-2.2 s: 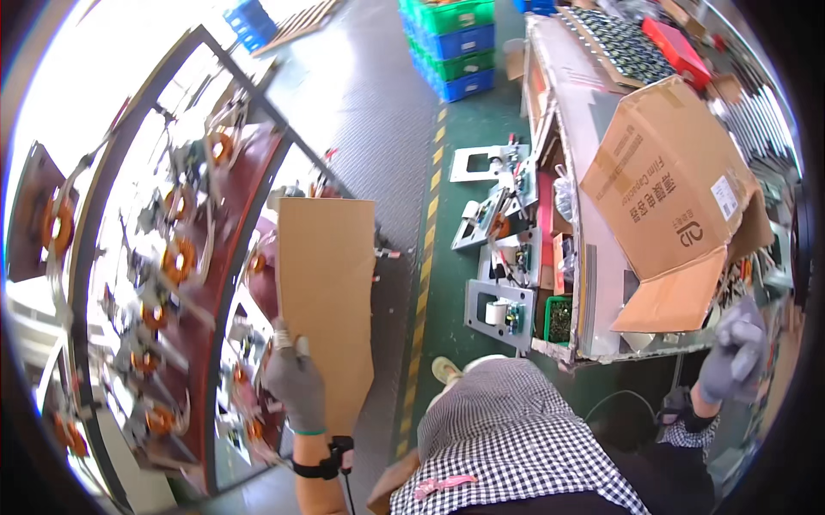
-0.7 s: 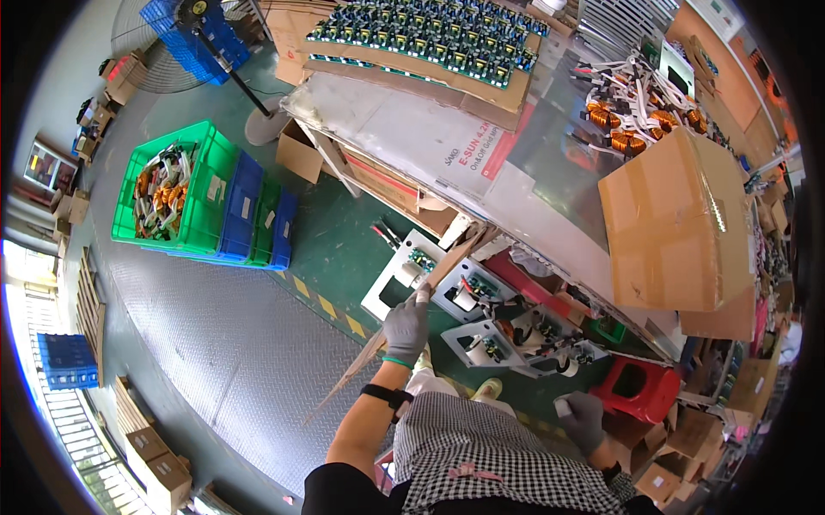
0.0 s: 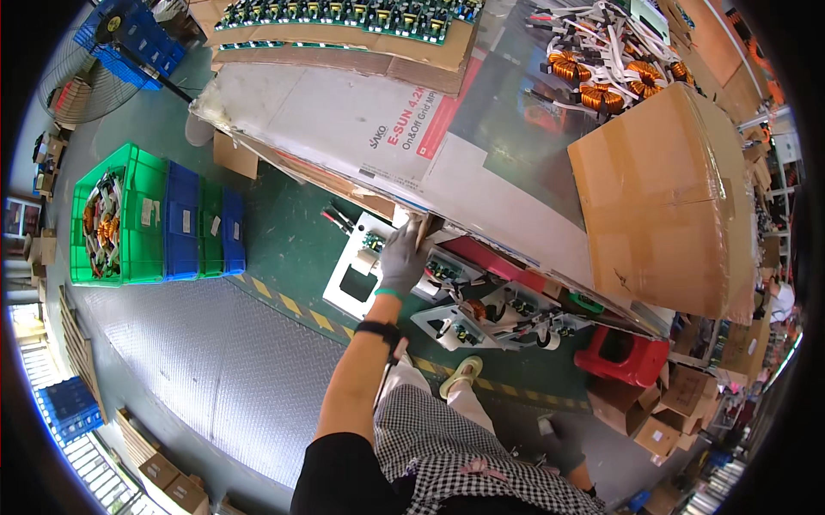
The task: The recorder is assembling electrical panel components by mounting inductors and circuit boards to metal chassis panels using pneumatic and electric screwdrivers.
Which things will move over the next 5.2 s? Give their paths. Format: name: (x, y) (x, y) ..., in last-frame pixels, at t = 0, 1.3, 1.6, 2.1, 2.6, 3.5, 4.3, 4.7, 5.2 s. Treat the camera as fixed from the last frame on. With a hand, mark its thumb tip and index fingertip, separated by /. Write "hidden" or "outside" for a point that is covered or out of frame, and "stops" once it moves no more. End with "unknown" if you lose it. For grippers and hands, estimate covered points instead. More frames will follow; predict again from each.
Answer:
brown cardboard sheet: (418, 239) (411, 256) (422, 232) hidden hidden hidden hidden hidden hidden
metal chassis panel with square cutout: hidden hidden hidden hidden (667, 37) (667, 37) (667, 37) (646, 30) (653, 23)
left hand: (432, 241)/(415, 223) (409, 288)/(407, 281) (410, 217)/(412, 221) (377, 302)/(381, 308) (475, 361)/(470, 361) (665, 331)/(659, 325) (707, 188)/(699, 181) (642, 61)/(634, 57) (654, 26)/(653, 28)
right hand: (544, 424)/(542, 422) (513, 427)/(513, 422) (514, 433)/(513, 429) (531, 458)/(528, 458) (589, 459)/(585, 459) (628, 415)/(623, 417) (706, 250)/(703, 255) (713, 191)/(711, 193) (724, 189)/(721, 192)

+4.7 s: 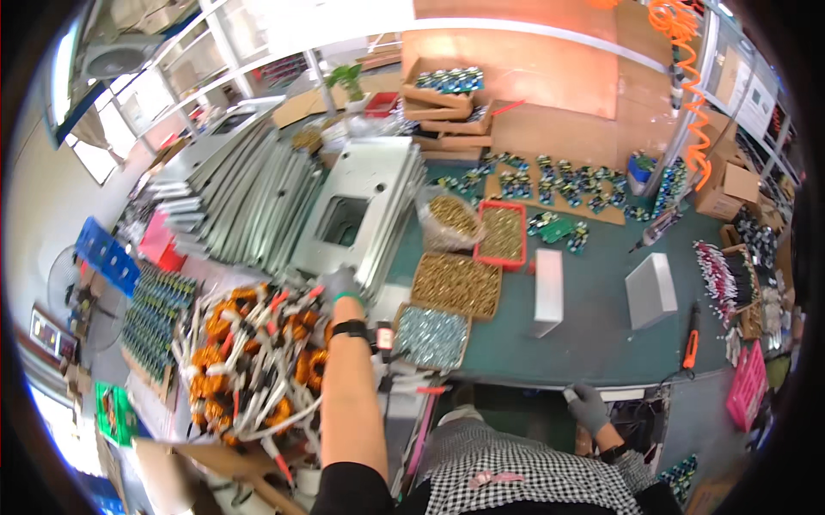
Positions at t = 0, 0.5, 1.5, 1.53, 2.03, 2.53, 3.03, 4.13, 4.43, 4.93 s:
metal chassis panel with square cutout: (358, 206) (348, 194) (611, 291) (607, 292) (600, 293) (597, 290) (605, 284) (601, 295) stops
copper toroidal inductor with white leads: hidden hidden hidden hidden hidden hidden (210, 358) (533, 453) (550, 424) (568, 320)
left hand: (349, 276)/(342, 275) (294, 239)/(299, 241) (531, 293)/(520, 287) (529, 293)/(517, 288) (523, 299)/(515, 290) (356, 325)/(335, 315) (205, 358)/(195, 358) (483, 439)/(478, 429) (468, 413)/(477, 416) (539, 366)/(550, 378)
right hand: (568, 394)/(568, 395) (605, 372)/(599, 379) (680, 295)/(678, 282) (677, 296)/(676, 282) (675, 296)/(672, 286) (700, 289)/(698, 274) (670, 318)/(667, 307) (577, 417)/(567, 417) (593, 367)/(586, 373) (615, 348)/(618, 342)

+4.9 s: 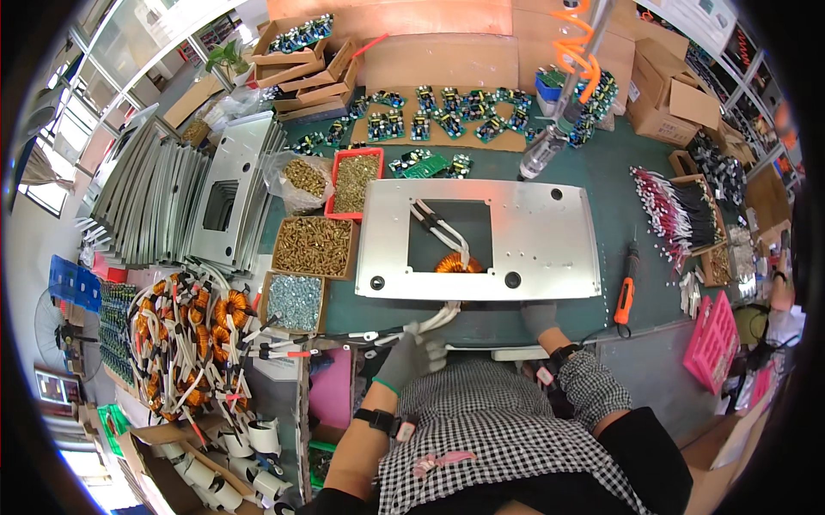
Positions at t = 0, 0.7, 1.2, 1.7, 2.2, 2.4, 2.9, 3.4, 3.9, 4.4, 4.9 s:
pneumatic screwdriver with orange coiled hose: (547, 145) (547, 145) (547, 145) (520, 122) (451, 47) (445, 35) (647, 126) (736, 172) (695, 165) (615, 174) (605, 168)
left hand: (410, 325)/(434, 336) (343, 293)/(353, 296) (289, 290)/(281, 283) (308, 272)/(304, 265) (312, 245)/(309, 244) (299, 247)/(299, 245) (536, 236)/(540, 230) (579, 233)/(580, 244) (542, 243)/(554, 252) (519, 293)/(519, 286) (461, 287)/(439, 276)
right hand: (521, 297)/(527, 289) (442, 312)/(434, 297) (592, 197)/(601, 177) (512, 147)/(511, 131) (533, 112)/(530, 67) (576, 141)/(569, 86) (625, 231)/(640, 180) (690, 232)/(693, 188) (641, 217)/(646, 169) (566, 204)/(572, 174) (570, 195)/(578, 165)

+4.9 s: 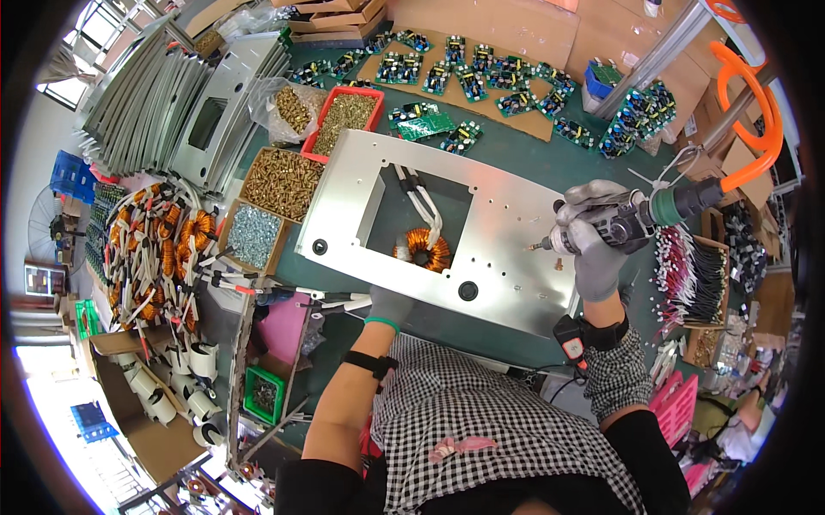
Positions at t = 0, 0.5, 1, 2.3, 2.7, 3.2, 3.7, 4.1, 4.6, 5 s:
copper toroidal inductor with white leads: (423, 250) (431, 308) (442, 328) hidden hidden hidden hidden hidden hidden hidden
pneumatic screwdriver with orange coiled hose: (625, 223) (622, 223) (621, 226) (625, 225) (629, 225) (632, 233) (633, 238) (631, 240) (635, 241) (609, 269)
left hand: (426, 267)/(408, 246) (430, 324)/(425, 292) (452, 289)/(459, 293) unknown
right hand: (571, 222)/(595, 189) (569, 224)/(589, 189) (566, 227)/(585, 194) (565, 226)/(586, 192) (565, 222)/(587, 186) (567, 229)/(594, 193) (568, 231)/(593, 197) (565, 232)/(590, 197) (567, 234)/(591, 199) (538, 266)/(562, 233)

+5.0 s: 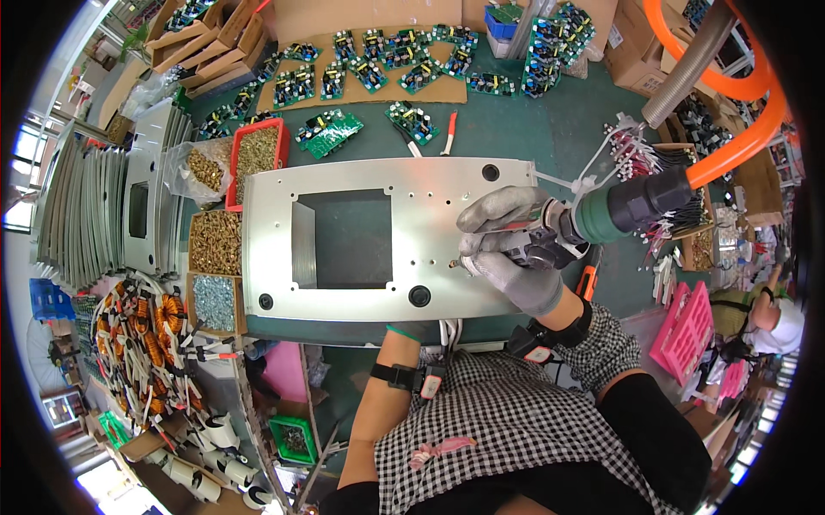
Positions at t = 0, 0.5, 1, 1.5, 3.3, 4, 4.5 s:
pneumatic screwdriver with orange coiled hose: (554, 237) (552, 246) (531, 243) (576, 184) (611, 208) (596, 196) (654, 192)
right hand: (474, 255)/(487, 212) (468, 263)/(484, 226) (460, 268)/(473, 235) (522, 195)/(537, 150) (514, 220)/(547, 151) (502, 202)/(540, 141) (552, 187)/(591, 135)

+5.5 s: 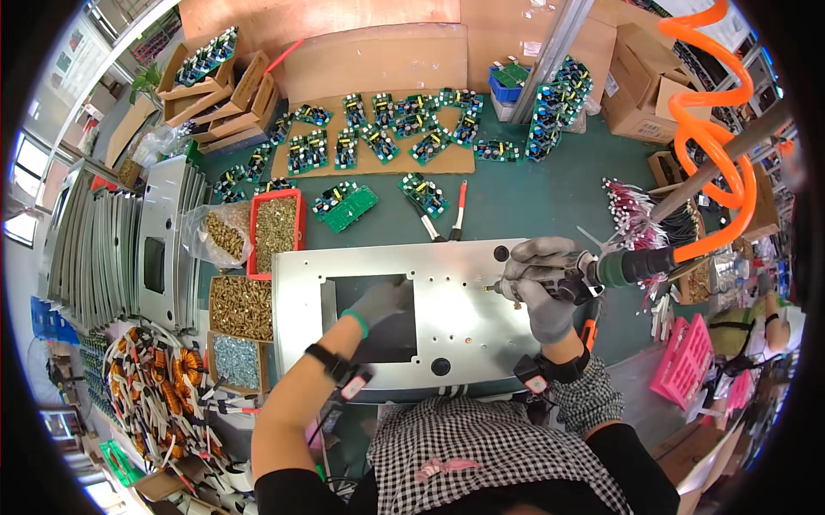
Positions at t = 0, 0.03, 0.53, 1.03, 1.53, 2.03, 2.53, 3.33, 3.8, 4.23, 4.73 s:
pneumatic screwdriver with orange coiled hose: (580, 277) (579, 277) (578, 283) (566, 282) (535, 275) (522, 268) (523, 239) (541, 252) (537, 259) (533, 256) (538, 252)
left hand: (416, 289)/(418, 292) (422, 284)/(426, 287) (455, 265)/(452, 268) (455, 264)/(452, 266) (446, 266)/(444, 268) (441, 271)/(438, 274) (433, 317)/(426, 317) (237, 293)/(231, 281) (244, 354)/(238, 352) (237, 362)/(238, 355) (380, 373)/(376, 370)
right hand: (512, 285)/(530, 247) (513, 286)/(532, 248) (512, 288)/(535, 248) (504, 286)/(525, 250) (475, 280)/(489, 251) (469, 278)/(483, 257) (474, 271)/(474, 230) (487, 266)/(494, 230) (497, 265)/(500, 229) (496, 261)/(498, 223) (494, 258)/(501, 219)

